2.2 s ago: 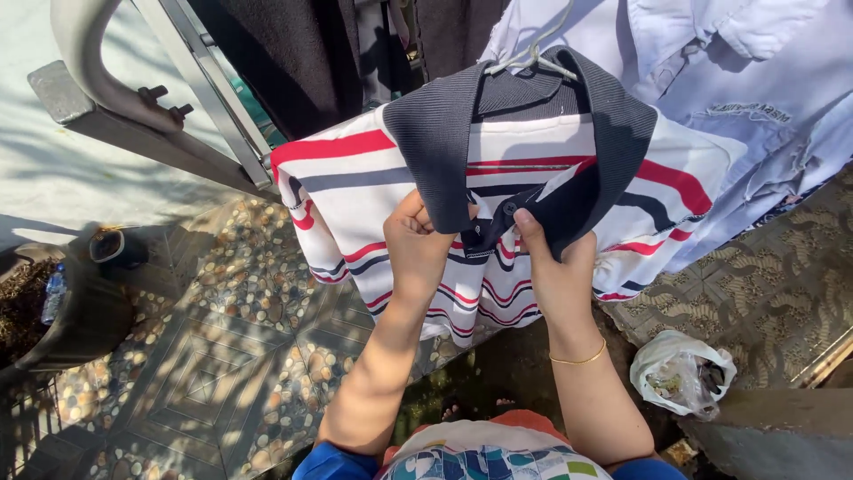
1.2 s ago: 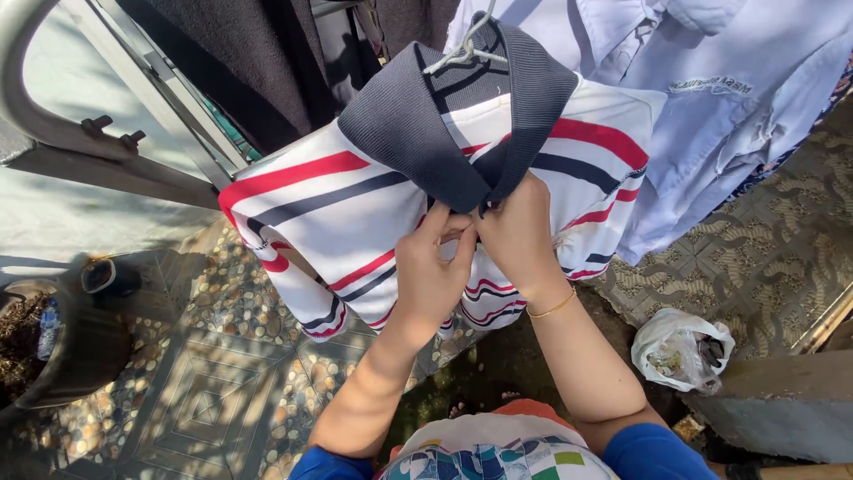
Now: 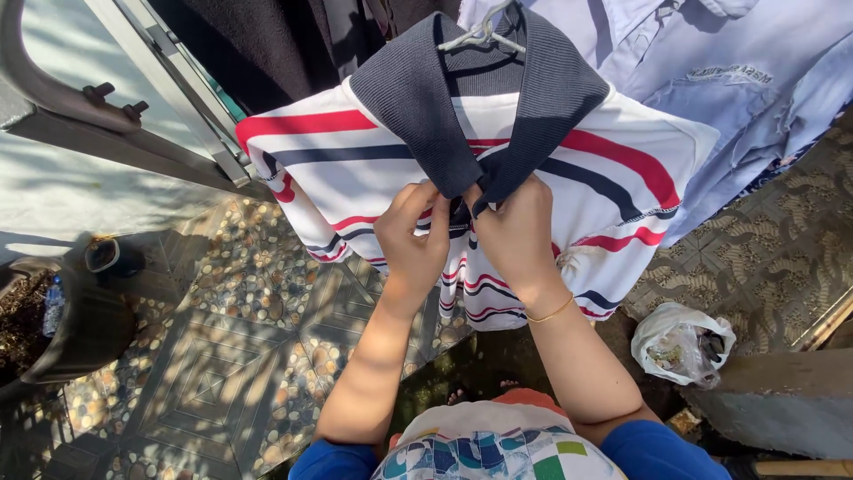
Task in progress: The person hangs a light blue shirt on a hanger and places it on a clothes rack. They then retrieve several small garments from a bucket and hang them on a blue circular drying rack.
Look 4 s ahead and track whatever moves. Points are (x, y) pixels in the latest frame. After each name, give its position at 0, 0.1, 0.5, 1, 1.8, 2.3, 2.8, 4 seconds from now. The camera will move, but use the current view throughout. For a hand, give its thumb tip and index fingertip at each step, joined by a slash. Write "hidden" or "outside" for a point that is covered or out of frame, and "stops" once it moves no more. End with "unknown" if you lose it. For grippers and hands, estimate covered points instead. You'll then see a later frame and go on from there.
red, white and navy striped polo shirt: (473, 180) (479, 178) (476, 176) (472, 174) (458, 177) (446, 172) (447, 166) (444, 186)
left hand: (441, 192)/(454, 185) (444, 193)/(458, 189) (415, 211)/(464, 191) (465, 186)/(454, 209) (389, 189)/(395, 198) (371, 91)/(368, 61) outside/(360, 36) (465, 306)/(458, 315)
right hand: (471, 178)/(477, 200) (472, 184)/(476, 207) (468, 200)/(482, 209) (498, 196)/(489, 192) (527, 207)/(514, 197) (579, 84)/(569, 85) (581, 13)/(554, 5) (573, 279)/(611, 258)

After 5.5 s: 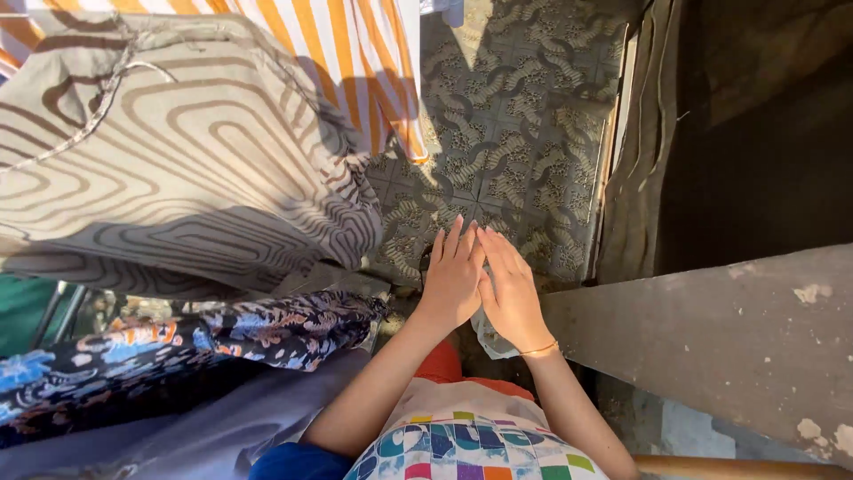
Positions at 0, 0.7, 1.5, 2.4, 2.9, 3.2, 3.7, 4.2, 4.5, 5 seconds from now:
left hand: (481, 269)/(484, 238) (524, 10)/outside outside outside outside outside outside outside outside outside
right hand: (487, 268)/(480, 229) (515, 23)/outside outside outside outside outside outside outside outside outside

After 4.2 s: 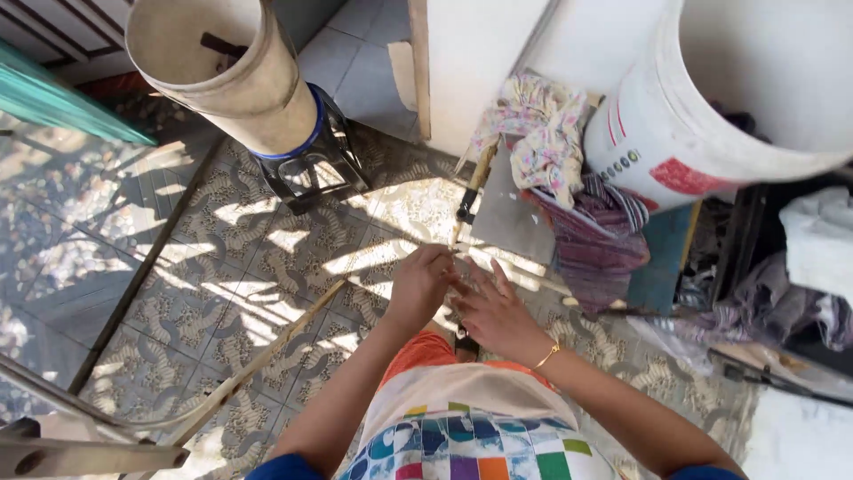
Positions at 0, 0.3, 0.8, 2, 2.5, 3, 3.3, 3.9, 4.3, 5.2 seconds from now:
cream laundry bucket: (227, 69) (227, 69) (227, 69) (219, 81) (245, 94) (273, 106) stops
brown bra: (224, 51) (224, 51) (224, 51) (224, 51) (224, 51) (224, 51) (212, 65) outside outside outside
left hand: (455, 277)/(449, 276) (378, 190)/(373, 190) (260, 101)/(248, 90) (121, 52)/(104, 46) (131, 48)/(90, 36) (142, 54)/(150, 56) (146, 63)/(144, 49) outside/(117, 8) outside outside
right hand: (463, 322)/(452, 302) (398, 222)/(387, 209) (274, 118)/(263, 113) outside outside (217, 78)/(235, 76) (211, 77)/(219, 82) outside outside outside

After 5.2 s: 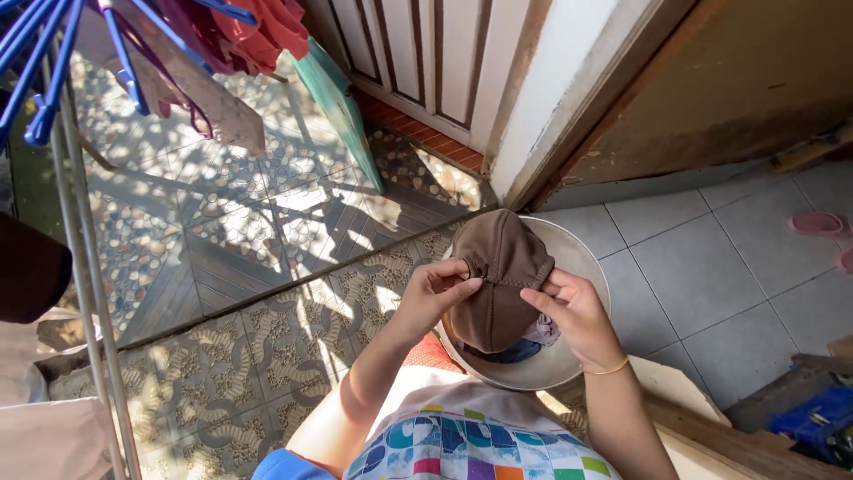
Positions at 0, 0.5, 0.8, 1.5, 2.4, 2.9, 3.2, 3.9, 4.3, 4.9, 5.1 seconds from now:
brown bra: (498, 277) (394, 138) (401, 9) outside (84, 234) (115, 132) (170, 139) (106, 122) (96, 129) (122, 70) (149, 100)
left hand: (484, 284)/(480, 280) (384, 199)/(363, 169) (279, 96)/(306, 96) (236, 34)/(254, 31) (71, 231)/(74, 222) (115, 191)/(36, 181) (156, 213)/(140, 202) (74, 132)/(14, 122) (2, 158)/outside (114, 100)/(51, 42) (160, 122)/(112, 80)
right hand: (519, 293)/(514, 270) (403, 80)/(412, 82) outside outside outside (26, 89)/(37, 109) (62, 102)/(71, 118) (24, 79)/(20, 89) outside (84, 13)/outside (137, 84)/(134, 74)

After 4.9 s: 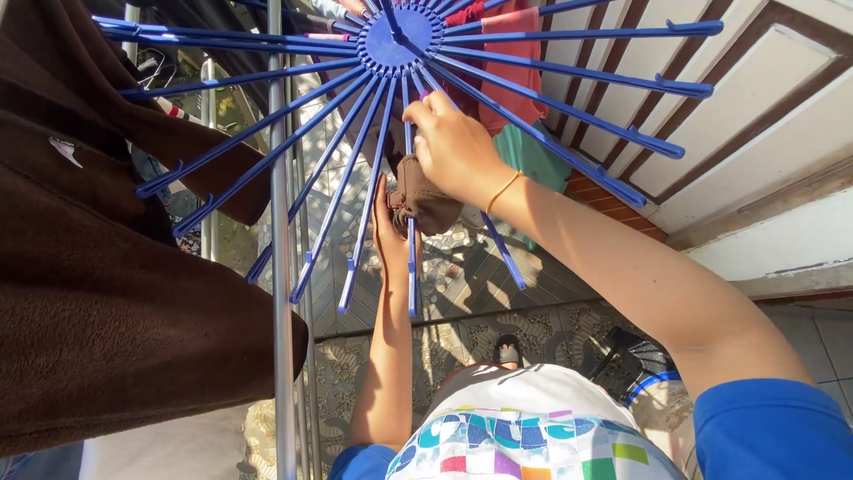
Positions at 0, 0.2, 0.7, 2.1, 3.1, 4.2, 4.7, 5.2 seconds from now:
brown bra: (426, 197) (419, 206) (406, 216) (430, 199) (448, 172) (439, 197) (439, 220) (450, 230)
left hand: (409, 224)/(379, 173) (417, 225)/(391, 183) (357, 301)/(379, 293) (494, 262)/(479, 237) (478, 263)/(485, 268) (347, 253)/(344, 251) (368, 264)/(386, 262) (400, 309)/(405, 315)
right hand: (419, 148)/(405, 122) (427, 203)/(425, 191) (475, 207)/(458, 207) (408, 152)/(405, 150) (544, 127)/(516, 139) (519, 216)/(527, 188) (529, 257)/(526, 257) (580, 268)/(573, 266)

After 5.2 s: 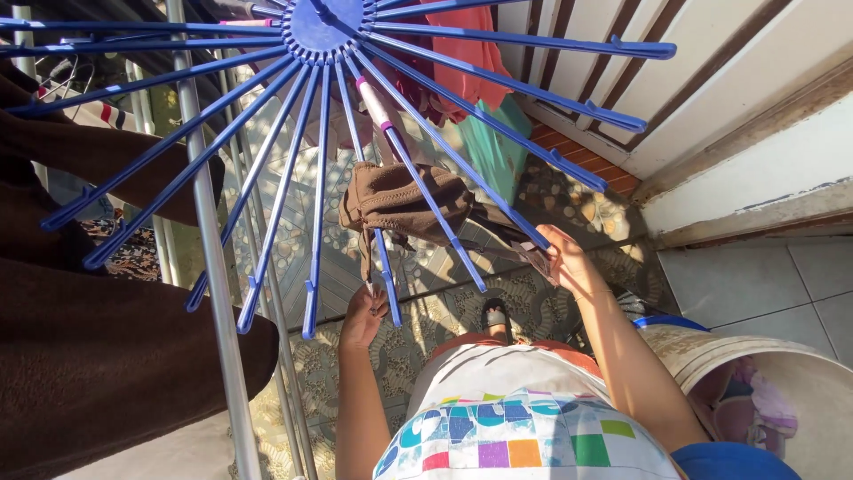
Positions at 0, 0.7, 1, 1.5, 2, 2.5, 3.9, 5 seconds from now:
brown bra: (407, 207) (364, 197) stops
pink and lilac bra: (736, 413) (736, 413) (736, 413) (708, 379) (771, 447) outside (589, 142) (455, 105)
left hand: (369, 293)/(375, 297) (439, 305)/(431, 302) (562, 323)/(564, 314) (706, 395)/(724, 394) (738, 409)/(741, 394) (838, 474)/(822, 420) (525, 171)/(531, 137) (424, 79)/(429, 89)
right hand: (544, 229)/(538, 227) (720, 357)/(700, 346) (810, 422)/(797, 412) (695, 411)/(709, 397) (807, 467)/(798, 466) outside (583, 145)/(582, 144) (538, 121)/(529, 96)

